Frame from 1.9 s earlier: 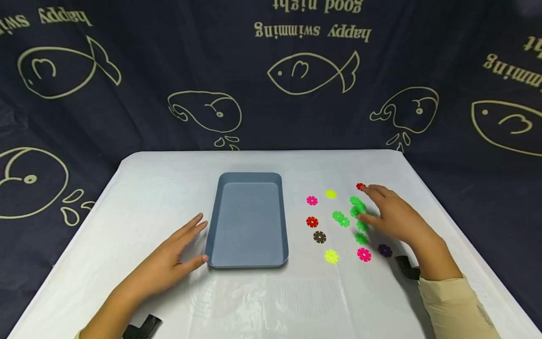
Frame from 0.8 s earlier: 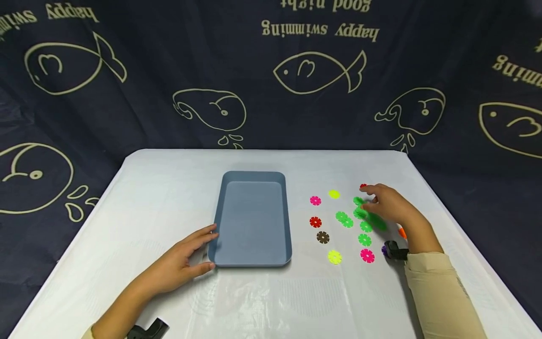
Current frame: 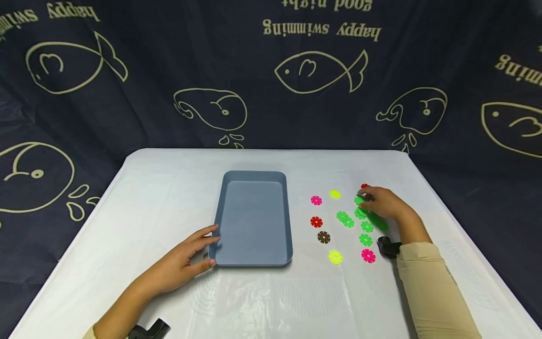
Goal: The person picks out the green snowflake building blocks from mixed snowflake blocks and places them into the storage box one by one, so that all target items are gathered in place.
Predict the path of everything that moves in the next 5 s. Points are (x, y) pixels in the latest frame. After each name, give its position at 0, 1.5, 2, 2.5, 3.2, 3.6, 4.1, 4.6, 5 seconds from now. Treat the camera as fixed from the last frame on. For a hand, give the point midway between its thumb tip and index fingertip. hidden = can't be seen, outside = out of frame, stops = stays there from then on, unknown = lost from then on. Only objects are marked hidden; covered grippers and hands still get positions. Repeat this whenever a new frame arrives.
green snowflake block: (359, 201) (359, 200) (357, 196) (349, 189) (328, 177) (317, 175) (299, 170) (284, 166) (269, 169)
right hand: (361, 202) (359, 203) (358, 199) (348, 191) (328, 181) (317, 178) (299, 174) (283, 168) (267, 170)

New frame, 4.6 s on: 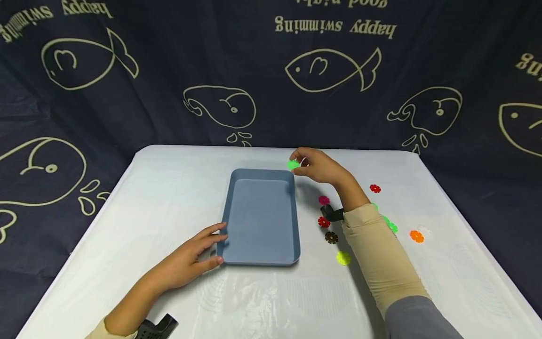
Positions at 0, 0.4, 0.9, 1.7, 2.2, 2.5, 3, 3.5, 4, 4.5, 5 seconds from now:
green snowflake block: (293, 165) (277, 168) (262, 168) (246, 176) (244, 181) (244, 184) (244, 186) stops
right hand: (292, 168) (276, 169) (260, 172) (245, 179) (242, 183) (242, 186) (242, 188) (242, 189) (242, 189) (243, 188) (242, 185)

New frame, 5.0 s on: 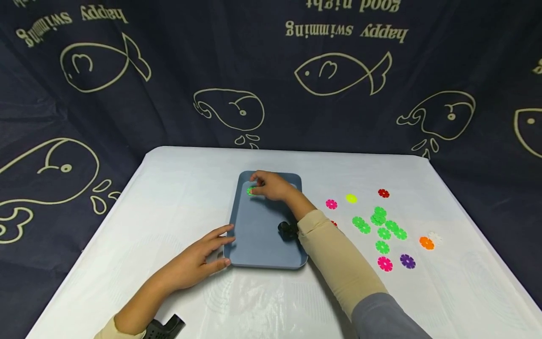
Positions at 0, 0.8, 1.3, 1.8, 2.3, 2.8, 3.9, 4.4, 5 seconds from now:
right hand: (250, 187) (258, 176) (297, 184) (336, 204) (354, 216) (359, 224) (359, 227) (360, 224) (358, 219)

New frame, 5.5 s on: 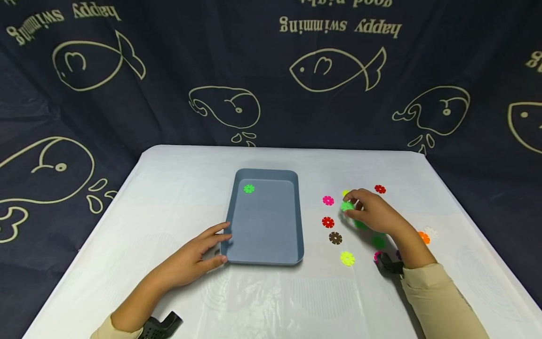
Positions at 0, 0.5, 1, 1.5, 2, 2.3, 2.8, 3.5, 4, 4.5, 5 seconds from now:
green snowflake block: (347, 206) (333, 197) (314, 188) (294, 184) (275, 181) (264, 181) (252, 182) (247, 187) (245, 194) stops
right hand: (347, 210) (333, 201) (313, 192) (292, 187) (273, 184) (262, 184) (249, 186) (244, 190) (243, 197) stops

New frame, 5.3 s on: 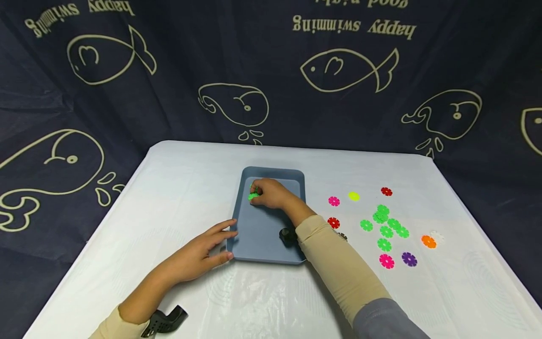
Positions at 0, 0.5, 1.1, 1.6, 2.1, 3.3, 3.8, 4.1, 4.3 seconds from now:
right hand: (251, 199) (251, 199) (251, 195) (253, 188) (286, 182) (367, 216) (366, 226) stops

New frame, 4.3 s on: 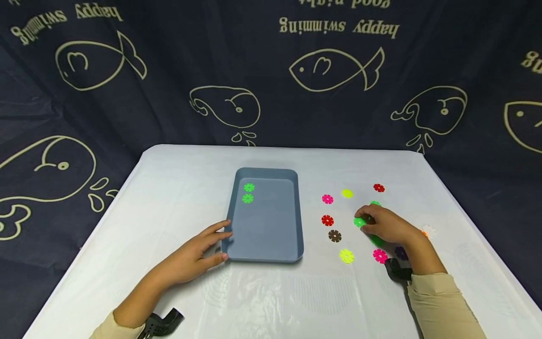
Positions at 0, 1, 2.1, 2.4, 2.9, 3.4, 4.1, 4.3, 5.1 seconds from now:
green snowflake block: (360, 222) (359, 223) (359, 224) (359, 224) (359, 223) (359, 223) (350, 213) (344, 209) (310, 194)
right hand: (360, 225) (360, 225) (360, 226) (360, 227) (362, 227) (360, 226) (353, 216) (346, 212) (312, 197)

